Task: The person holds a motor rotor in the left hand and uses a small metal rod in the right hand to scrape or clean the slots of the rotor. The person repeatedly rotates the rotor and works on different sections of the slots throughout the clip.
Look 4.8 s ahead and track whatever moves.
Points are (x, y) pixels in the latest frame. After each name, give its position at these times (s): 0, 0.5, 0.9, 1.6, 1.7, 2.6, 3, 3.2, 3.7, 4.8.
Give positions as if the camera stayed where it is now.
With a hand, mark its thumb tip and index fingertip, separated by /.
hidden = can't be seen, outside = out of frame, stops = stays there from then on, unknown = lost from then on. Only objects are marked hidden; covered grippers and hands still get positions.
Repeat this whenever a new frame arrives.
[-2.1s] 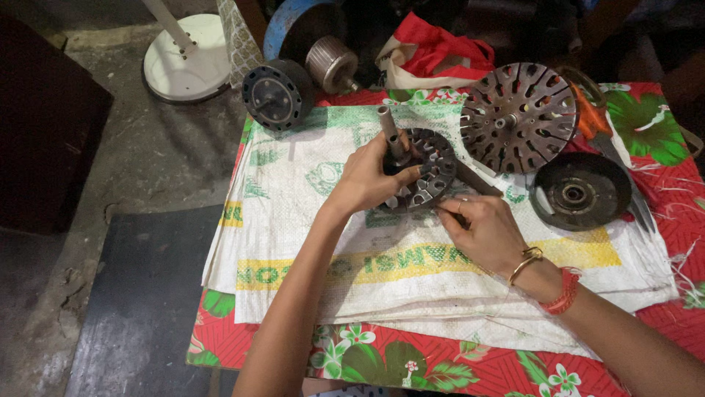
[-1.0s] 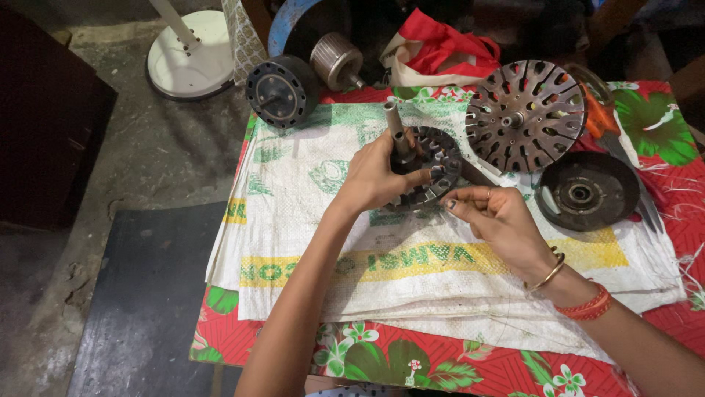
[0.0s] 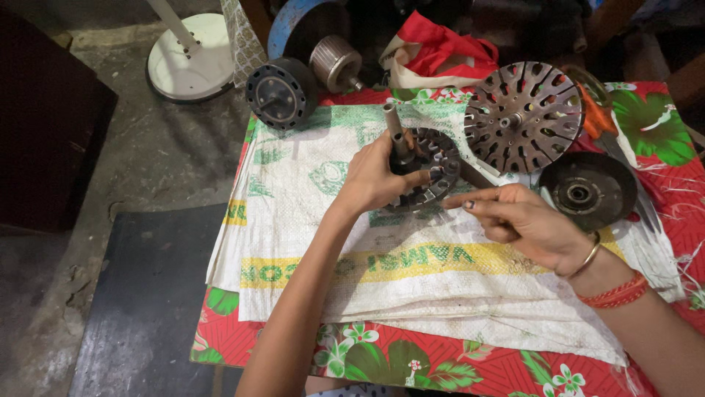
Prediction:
small thin metal rod: (466, 204) (470, 205) (475, 199) hidden hidden hidden hidden hidden (432, 219) (459, 204)
left hand: (429, 180)/(408, 151) (427, 179)/(407, 149) (426, 178)/(406, 150) (427, 190)/(405, 150) (427, 185)/(403, 150) (423, 178)/(402, 151) (415, 172)/(400, 145) (417, 172)/(404, 147) (424, 181)/(404, 150) (422, 197)/(413, 147)
right hand: (473, 208)/(449, 209) (471, 207)/(441, 206) (477, 201)/(441, 198) (479, 186)/(439, 162) (477, 190)/(441, 161) (453, 201)/(451, 190) (441, 225)/(437, 207) (439, 225)/(430, 210) (441, 225)/(429, 215) (463, 209)/(433, 185)

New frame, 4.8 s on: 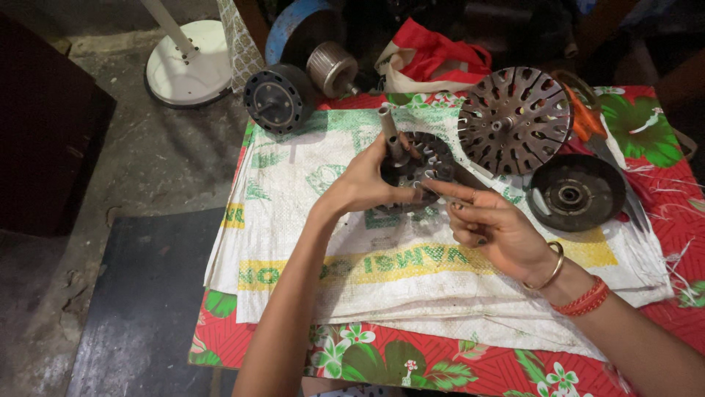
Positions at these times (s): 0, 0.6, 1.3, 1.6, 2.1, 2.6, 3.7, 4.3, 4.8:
small thin metal rod: (455, 205) (456, 203) hidden hidden hidden (442, 217) (443, 218) stops
left hand: (419, 198)/(409, 150) (421, 188)/(405, 151) (414, 176)/(404, 154) (417, 178)/(403, 150) stops
right hand: (459, 210)/(429, 187) (460, 210)/(431, 181) (463, 201)/(446, 181) (470, 200)/(452, 179) (464, 205)/(455, 192) (446, 225)/(436, 208) (446, 228)/(431, 212) (445, 229)/(431, 213) (445, 227)/(429, 217)

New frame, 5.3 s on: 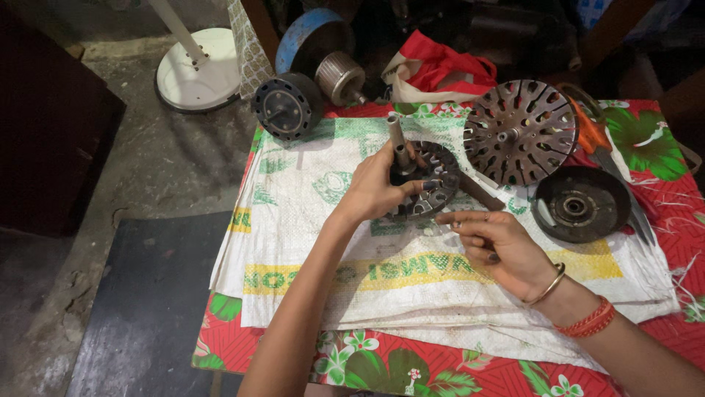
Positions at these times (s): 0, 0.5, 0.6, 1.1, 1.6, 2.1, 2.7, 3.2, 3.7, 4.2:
small thin metal rod: (454, 225) (462, 217) (464, 216) (458, 217) (452, 218) (447, 218) (447, 218) (448, 217) (452, 218) (450, 198)
left hand: (426, 189)/(412, 159) (422, 189)/(415, 159) (418, 197)/(417, 160) (433, 205)/(417, 155) (432, 226)/(415, 156) (429, 225)/(415, 156) (426, 227)/(417, 155) (435, 222)/(412, 153) (434, 206)/(411, 156) (427, 194)/(413, 154)
right hand: (462, 227)/(440, 225) (467, 220)/(437, 216) (469, 218)/(438, 214) (484, 204)/(438, 196) (481, 211)/(443, 189) (453, 226)/(447, 214) (442, 244)/(439, 228) (455, 222)/(442, 208) (455, 223)/(435, 201) (453, 202)/(440, 185)

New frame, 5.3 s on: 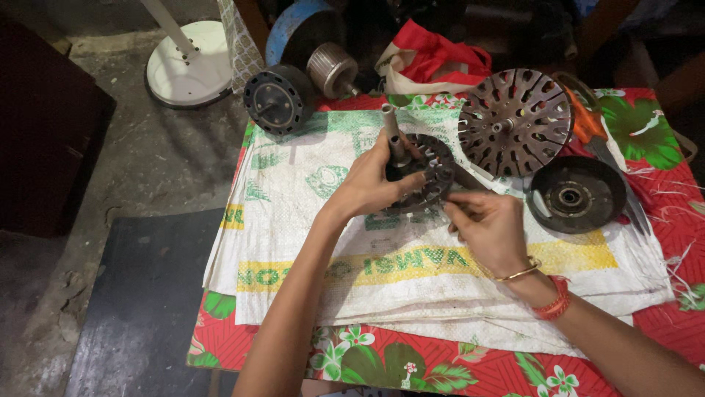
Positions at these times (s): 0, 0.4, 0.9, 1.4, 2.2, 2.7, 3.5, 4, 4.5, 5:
small thin metal rod: hidden hidden (439, 221) (449, 218) (458, 215) (456, 215) (443, 223) (443, 223) (444, 238) (486, 173)
left hand: (420, 181)/(408, 149) (419, 186)/(409, 147) (416, 185)/(406, 151) (418, 186)/(405, 145) (422, 191)/(412, 145) (429, 209)/(405, 149) (431, 200)/(406, 147) (426, 190)/(408, 148) (416, 178)/(408, 149) (415, 177)/(405, 150)
right hand: (447, 208)/(447, 198) (433, 222)/(434, 207) (445, 224)/(429, 213) (460, 219)/(436, 212) (467, 214)/(442, 209) (469, 216)/(447, 209) (453, 228)/(445, 217) (459, 228)/(441, 218) (443, 240)/(429, 249) (497, 179)/(492, 164)

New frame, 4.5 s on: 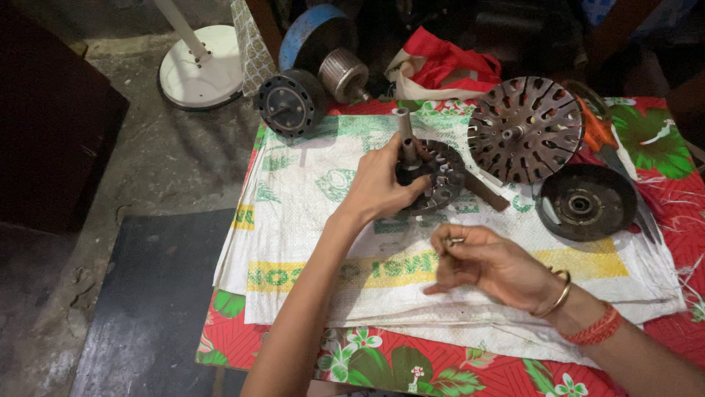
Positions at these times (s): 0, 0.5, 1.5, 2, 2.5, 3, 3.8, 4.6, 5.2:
small thin metal rod: (453, 241) (496, 177) hidden hidden hidden hidden hidden hidden hidden
left hand: (425, 181)/(417, 152) (424, 180)/(415, 153) (424, 186)/(418, 153) (435, 190)/(418, 149) (434, 188)/(418, 153) (431, 218)/(413, 146) (437, 209)/(417, 150) (423, 183)/(421, 152) (419, 186)/(419, 155)
right hand: (451, 243)/(437, 252) (506, 183)/(502, 168) (465, 226)/(454, 216) (457, 240)/(436, 224) (471, 231)/(437, 217) (486, 208)/(447, 206) (493, 205)/(449, 204) (477, 206)/(468, 193) (467, 219)/(459, 202)

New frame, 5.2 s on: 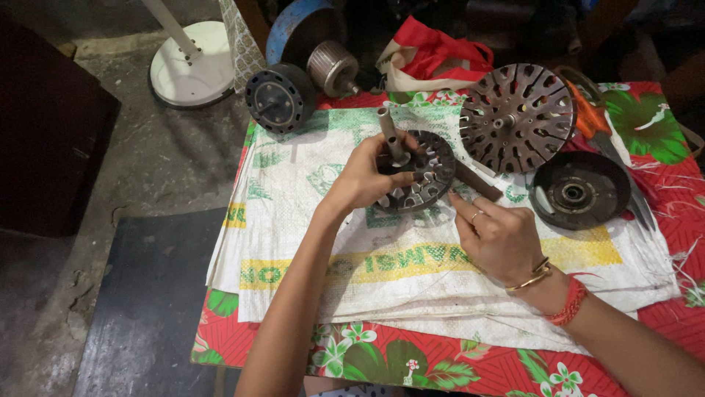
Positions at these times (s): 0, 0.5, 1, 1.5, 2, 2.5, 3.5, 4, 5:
small thin metal rod: hidden hidden (445, 220) (458, 214) (459, 206) (460, 198) hidden hidden (449, 213)
left hand: (413, 182)/(412, 151) (418, 181)/(408, 152) (418, 180)/(408, 148) (412, 211)/(415, 139) (425, 191)/(415, 147) (417, 179)/(411, 145) (406, 150)/(415, 139) (398, 219)/(391, 118) (402, 216)/(404, 131)
right hand: (461, 213)/(452, 197) (440, 230)/(429, 219) (451, 229)/(428, 218) (467, 216)/(433, 208) (475, 203)/(436, 179) (462, 201)/(451, 193) (447, 224)/(436, 212) (445, 224)/(434, 206) (462, 216)/(439, 209)

